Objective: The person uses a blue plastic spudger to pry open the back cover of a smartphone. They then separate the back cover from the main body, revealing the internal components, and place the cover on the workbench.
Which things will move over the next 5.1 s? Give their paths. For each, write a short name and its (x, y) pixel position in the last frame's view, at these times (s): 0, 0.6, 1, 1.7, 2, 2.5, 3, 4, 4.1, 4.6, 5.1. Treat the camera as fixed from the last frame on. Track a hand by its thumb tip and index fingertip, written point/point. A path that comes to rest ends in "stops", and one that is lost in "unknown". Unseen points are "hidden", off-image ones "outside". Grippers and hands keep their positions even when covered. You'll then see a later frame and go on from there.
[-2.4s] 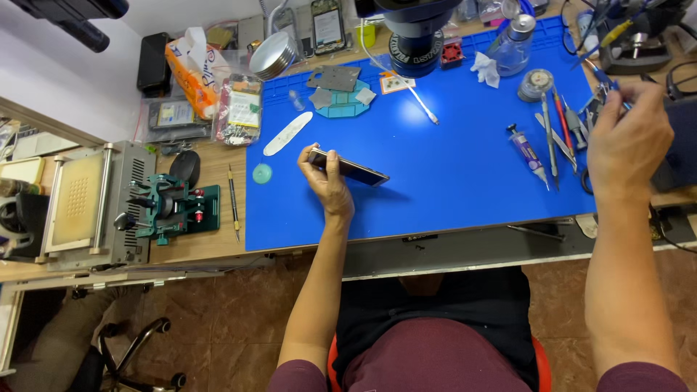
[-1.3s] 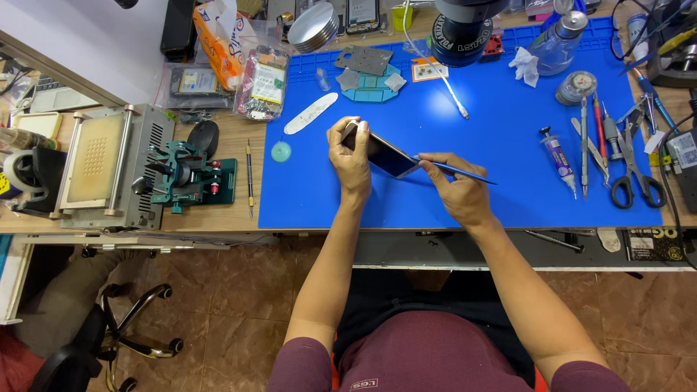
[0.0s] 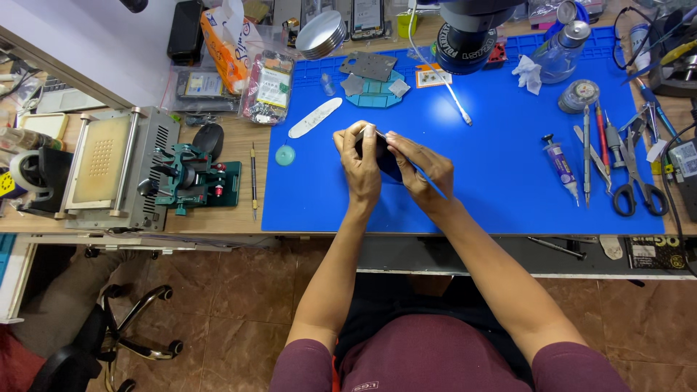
smartphone: (386, 158) (391, 157) (390, 154) (384, 154) (383, 155) (377, 152) (407, 157) (425, 167) (425, 166) (421, 160) (430, 156)
blue plastic spudger: (419, 172) (428, 174) (441, 189) (440, 171) (424, 168) (398, 163) (480, 148) (514, 152) (516, 150) (526, 152) (503, 174)
left hand: (374, 130)/(374, 126) (373, 125)/(380, 126) (367, 122)/(374, 122) (357, 123)/(368, 124) (355, 124)/(367, 124) (362, 130)/(376, 127) (424, 149)/(417, 134) (425, 141)/(417, 134) (434, 148)/(424, 138) (439, 148)/(432, 137) (445, 149)/(439, 137)
right hand: (391, 147)/(387, 140) (401, 151)/(401, 144) (411, 161)/(412, 158) (408, 158)/(409, 158) (396, 154)/(397, 153) (377, 143)/(376, 140) (429, 147)/(432, 141) (442, 143)/(437, 139) (440, 145)/(437, 140) (449, 146)/(446, 145) (448, 145)/(443, 136)

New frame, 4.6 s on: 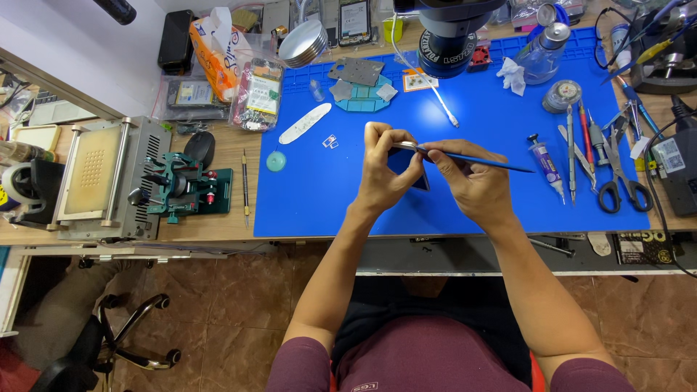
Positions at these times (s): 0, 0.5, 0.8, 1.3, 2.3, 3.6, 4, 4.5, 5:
smartphone: (405, 164) (414, 160) (408, 160) (407, 159) (426, 158) (418, 161) (421, 162) (423, 162) (412, 160)
blue plastic spudger: (478, 160) (462, 181) (513, 140) (647, 172) (686, 115) (677, 144) (677, 144) hidden hidden
black-handled scissors: (619, 175) (619, 175) (619, 175) (619, 175) (619, 175) (615, 172) (625, 166) (640, 157) (642, 149)
left hand: (422, 153)/(415, 141) (429, 153)/(422, 142) (422, 149)/(413, 140) (403, 136)/(394, 133) (413, 145)/(419, 130) (399, 144)/(406, 137) (403, 143)/(412, 134) (408, 142)/(417, 132) (393, 140)/(401, 132)
right hand: (430, 150)/(427, 149) (430, 150)/(425, 141) (506, 125)/(489, 125) (548, 158)/(538, 164) (586, 159)/(587, 155) (578, 191)/(618, 170) (644, 145)/(657, 129) (564, 150)/(560, 147) (567, 154)/(573, 146)

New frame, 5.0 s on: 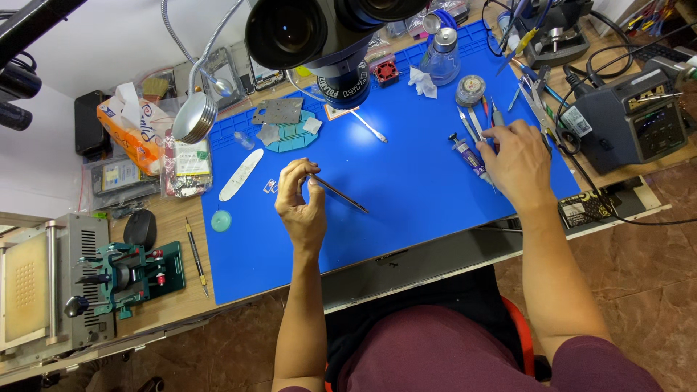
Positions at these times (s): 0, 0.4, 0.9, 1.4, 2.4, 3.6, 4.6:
smartphone: (338, 193) (337, 192) (337, 190) (325, 188) (324, 190) (323, 188) (329, 187)
blue plastic spudger: hidden hidden hidden hidden (367, 175) (342, 208) (360, 203)
left hand: (314, 179)/(319, 170) (309, 180)/(317, 171) (308, 177)/(314, 169) (296, 173)/(302, 167) (307, 173)/(308, 161) (333, 175)/(324, 162) (340, 175)/(332, 162)
right hand: (484, 144)/(487, 135) (493, 141)/(495, 139) (515, 130)/(526, 117) (513, 151)/(517, 139) (342, 175)/(344, 174) (327, 179)/(336, 180) (340, 176)/(350, 177)

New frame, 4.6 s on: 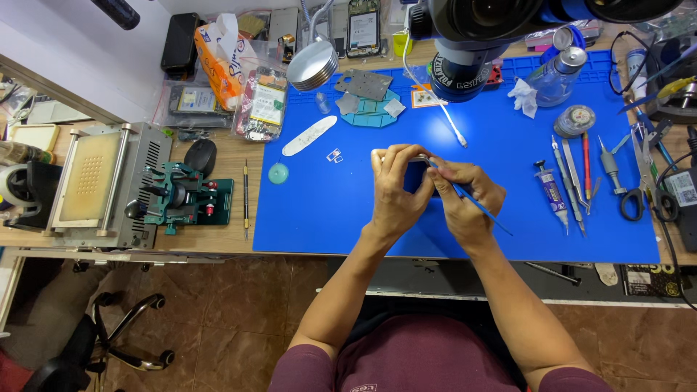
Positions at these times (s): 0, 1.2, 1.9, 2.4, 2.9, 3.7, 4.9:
smartphone: (416, 175) (437, 183) (444, 183) (440, 179) (431, 179) (414, 177) (425, 177)
blue plastic spudger: (476, 204) (515, 213) (485, 238) (528, 210) (471, 230) (491, 216) (483, 219)
left hand: (430, 167)/(430, 152) (452, 184)/(443, 168) (460, 182)/(450, 172) (456, 187)/(438, 150) (460, 184)/(439, 159) (434, 178)/(416, 162) (446, 186)/(431, 140)
right hand: (431, 169)/(441, 173) (458, 184)/(462, 190) (462, 191)/(457, 189) (470, 187)/(471, 187) (443, 189)/(439, 188) (436, 179)/(445, 185) (438, 182)/(442, 185)

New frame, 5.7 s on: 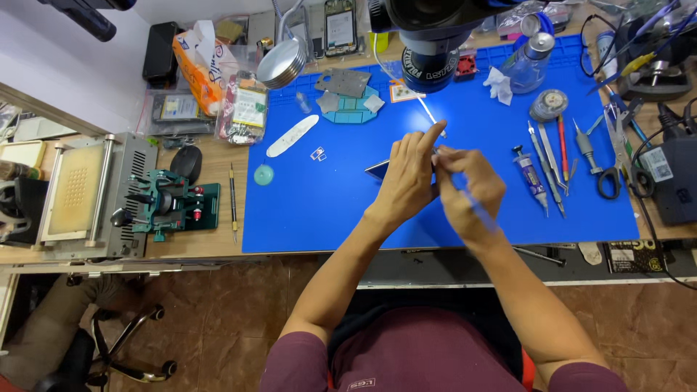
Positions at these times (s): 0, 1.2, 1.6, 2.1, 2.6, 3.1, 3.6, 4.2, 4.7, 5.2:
smartphone: (401, 168) (395, 169) (397, 177) (396, 180) (396, 181) (399, 183) (399, 183) (393, 183) (385, 182) (388, 187)
blue plastic spudger: (474, 204) (493, 181) (491, 197) (491, 201) (465, 235) (481, 217) (446, 223) (445, 212) (427, 203) (389, 204)
left hand: (433, 161)/(441, 120) (422, 182)/(433, 158) (438, 188)/(431, 176) (436, 189)/(431, 185) (435, 190)/(433, 184) (435, 190)/(425, 170) (426, 192)/(415, 175) (402, 193)/(385, 172) (395, 187)/(378, 157) (388, 194)/(358, 148)
right hand: (434, 153)/(441, 168) (440, 165)/(451, 167) (443, 180)/(452, 184) (442, 187)/(452, 189) (436, 197)/(436, 200) (435, 196)/(438, 199) (413, 194)/(414, 195) (408, 191)/(410, 192) (386, 184)/(388, 188) (357, 181)/(358, 182)

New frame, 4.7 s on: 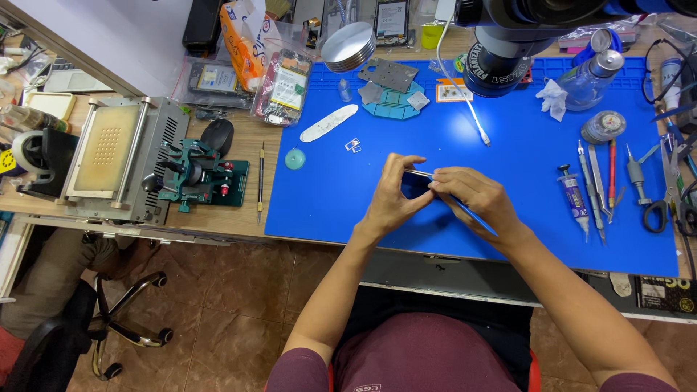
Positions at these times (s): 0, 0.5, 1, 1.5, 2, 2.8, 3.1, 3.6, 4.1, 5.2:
smartphone: (427, 185) (428, 191) (444, 185) (445, 181) (438, 175) (430, 173) (430, 168) (429, 166) (427, 163) (429, 169)
blue plastic spudger: (472, 213) (431, 209) (538, 177) stops
left hand: (436, 191)/(425, 159) (425, 197)/(405, 147) (442, 178)/(435, 166) (445, 170)/(433, 159) (463, 203)/(463, 150) (457, 198)/(459, 150) (456, 193)/(452, 145) (466, 187)/(463, 144) (465, 180)/(457, 136) (456, 189)/(468, 149)
right hand: (433, 188)/(435, 192) (404, 180)/(405, 181) (523, 177)/(547, 151) (494, 158)/(469, 159) (480, 162)/(470, 154) (474, 163)/(461, 147) (470, 163)/(459, 146) (470, 169)/(460, 149) (465, 174)/(455, 156) (472, 156)/(462, 146)

